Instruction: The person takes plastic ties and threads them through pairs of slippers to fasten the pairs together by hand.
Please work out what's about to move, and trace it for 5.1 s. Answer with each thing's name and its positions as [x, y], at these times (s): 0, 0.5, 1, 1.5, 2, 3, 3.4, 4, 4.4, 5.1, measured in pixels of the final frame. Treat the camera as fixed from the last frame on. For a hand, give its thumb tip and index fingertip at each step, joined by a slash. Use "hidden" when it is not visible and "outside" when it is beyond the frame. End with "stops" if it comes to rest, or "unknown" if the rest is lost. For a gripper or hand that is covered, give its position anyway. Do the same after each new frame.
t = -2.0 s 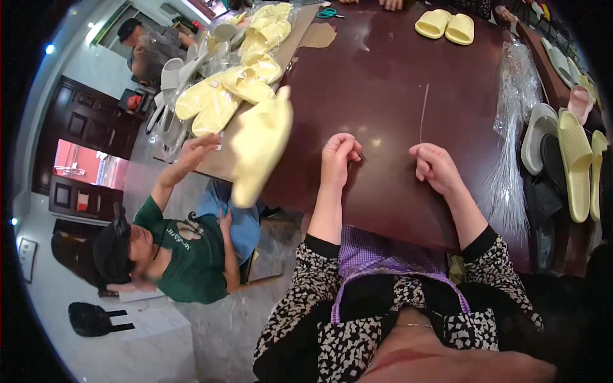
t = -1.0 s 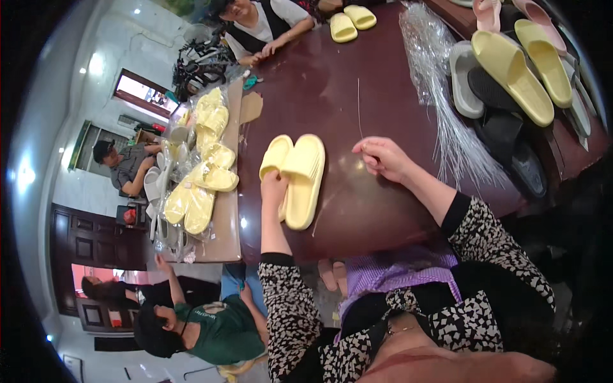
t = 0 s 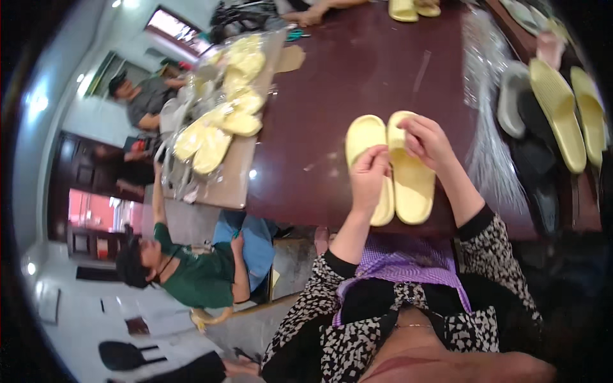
thin clear plastic tie: [402, 123] [391, 137] [388, 167] [412, 234] [412, 217] [426, 134] [406, 117] [375, 106] [360, 112] [379, 120]
left hand: [384, 153]/[386, 147] [381, 162]/[381, 157] [376, 188]/[377, 186] [389, 229]/[393, 222] [390, 210]/[392, 205] [380, 165]/[380, 162] [380, 165]/[380, 163] [377, 160]/[378, 156] [379, 155]/[380, 150] [381, 118]/[383, 119]
right hand: [408, 121]/[400, 126] [400, 130]/[391, 138] [395, 156]/[387, 165] [427, 209]/[422, 220] [430, 193]/[431, 201] [434, 123]/[435, 122] [412, 115]/[422, 113] [372, 100]/[374, 101] [361, 113]/[365, 111] [384, 117]/[379, 118]

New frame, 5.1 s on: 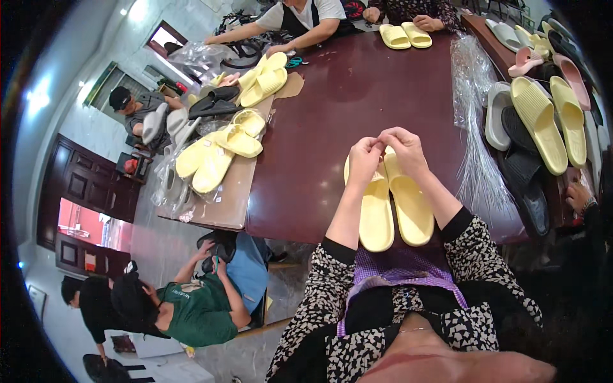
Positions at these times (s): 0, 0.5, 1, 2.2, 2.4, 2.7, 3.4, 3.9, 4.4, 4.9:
yellow slipper: [374, 199] [374, 199] [374, 199] [374, 199] [374, 199] [374, 199] [374, 199] [396, 199] [529, 88] hidden
yellow slipper: [409, 196] [409, 196] [409, 196] [409, 196] [409, 196] [409, 196] [409, 184] [425, 174] [543, 88] hidden
left hand: [381, 141]/[383, 142] [366, 137]/[369, 137] [369, 140]/[371, 142] [371, 145]/[374, 146] [374, 148]/[378, 150] [376, 147]/[379, 149] [325, 148]/[325, 144] [333, 159]/[333, 155] stops
right hand: [384, 139]/[380, 141] [383, 138]/[377, 138] [381, 147]/[375, 144] [383, 147]/[380, 146] [384, 151]/[382, 151] [386, 148]/[383, 147] [402, 194]/[405, 188] [394, 182]/[403, 186] [513, 85]/[516, 94] [484, 143]/[483, 138]

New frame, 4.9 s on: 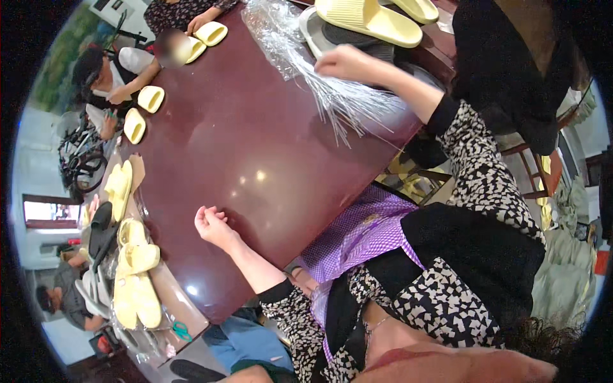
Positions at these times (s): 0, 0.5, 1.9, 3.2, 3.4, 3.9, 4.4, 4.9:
thin clear plastic tie: hidden [288, 97] [238, 160] [246, 211] [245, 212] [242, 219] [243, 213] [248, 210]
left hand: [206, 209]/[204, 206] [212, 204]/[209, 201] [220, 192]/[220, 192] [251, 232]/[252, 231] stops
right hand: [320, 73]/[317, 68] [296, 104]/[294, 102] [301, 90]/[299, 81] [483, 184]/[443, 227] [471, 185]/[434, 226] [479, 205]/[428, 261] outside/[354, 54] [484, 150]/[455, 190]

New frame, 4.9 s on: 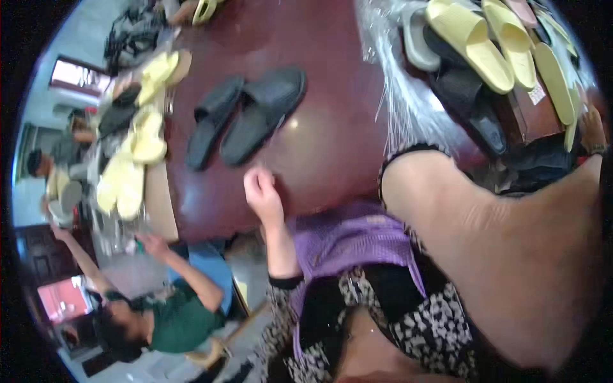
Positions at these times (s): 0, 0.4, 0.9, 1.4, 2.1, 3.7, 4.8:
black slipper: [214, 120] [214, 120] [214, 120] [221, 106] [265, 137] [264, 148] [264, 148]
black slipper: [262, 113] [262, 113] [262, 113] [267, 115] [307, 134] stops
thin clear plastic tie: [265, 153] [263, 156] [306, 137] [363, 128] [343, 88] [328, 139] [309, 71]
left hand: [255, 175]/[257, 175] [260, 174]/[263, 174] [273, 158]/[269, 149] [246, 112]/[226, 107] [286, 133]/[271, 132] [318, 190]/[315, 187] [287, 136]/[284, 136]
right hand: [535, 222]/[487, 240] [547, 218]/[512, 234] [300, 144]/[293, 150] [408, 91]/[388, 102] [343, 99]/[341, 92] [336, 151]/[332, 136] [312, 73]/[318, 70]

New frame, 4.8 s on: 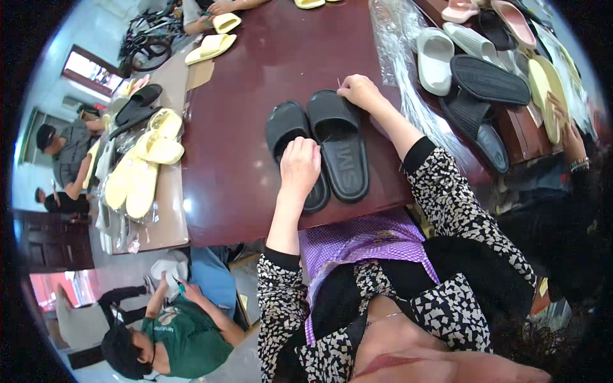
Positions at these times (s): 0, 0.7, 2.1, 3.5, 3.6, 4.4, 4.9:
black slipper: [339, 145] [339, 145] [339, 145] [339, 145] [339, 145] [339, 145] [338, 162]
thin clear plastic tie: [339, 88] [265, 113] [282, 123] [276, 122] [276, 122] [278, 124] [294, 126]
left hand: [315, 147]/[312, 147] [314, 152]/[311, 151] [283, 127]/[284, 124] [270, 123]/[271, 123] [270, 123]/[271, 123] [276, 123]/[276, 122] [196, 166]/[184, 163]
right hand: [340, 91]/[345, 88] [275, 115]/[272, 113] [287, 120]/[285, 119] [286, 120]/[285, 119] [287, 120]/[286, 119] [287, 117]/[285, 115] [339, 178]/[341, 165]

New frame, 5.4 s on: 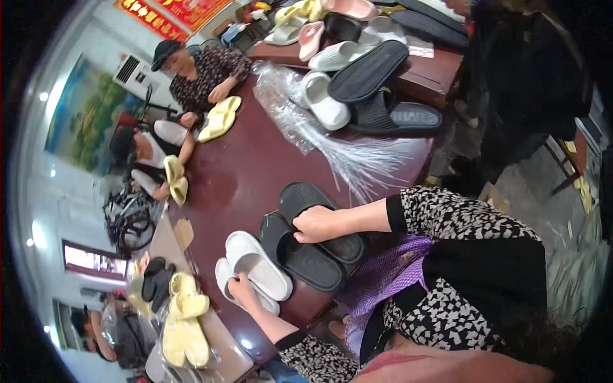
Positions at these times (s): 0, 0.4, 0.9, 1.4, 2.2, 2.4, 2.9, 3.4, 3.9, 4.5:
black slipper: [299, 254] [317, 122] hidden hidden hidden hidden hidden hidden hidden hidden
black slipper: [323, 220] [325, 90] hidden hidden hidden hidden hidden hidden hidden hidden
white slipper: [242, 289] [246, 288] [261, 272] [264, 269] [263, 264] stops
white slipper: [260, 265] [262, 264] [272, 239] [270, 232] stops
thin clear plastic tie: hidden hidden hidden hidden [313, 152] [312, 170] [302, 196] [271, 276] [298, 262] [303, 246]
left hand: [241, 272]/[240, 276] [241, 273]/[241, 278] [253, 253]/[259, 257] [271, 267]/[264, 264] [289, 253]/[284, 249] [298, 215]/[296, 211] [290, 199]/[292, 199] [244, 285]/[244, 284] [279, 277]/[279, 275] [289, 271]/[289, 269]
right hand: [299, 234]/[306, 225] [310, 96]/[315, 91] [338, 123]/[335, 123] [307, 145]/[310, 142] [306, 148]/[309, 146] [310, 168]/[311, 167] [321, 188]/[319, 188] [338, 164]/[335, 162] [304, 224]/[293, 223] [308, 229]/[300, 228]

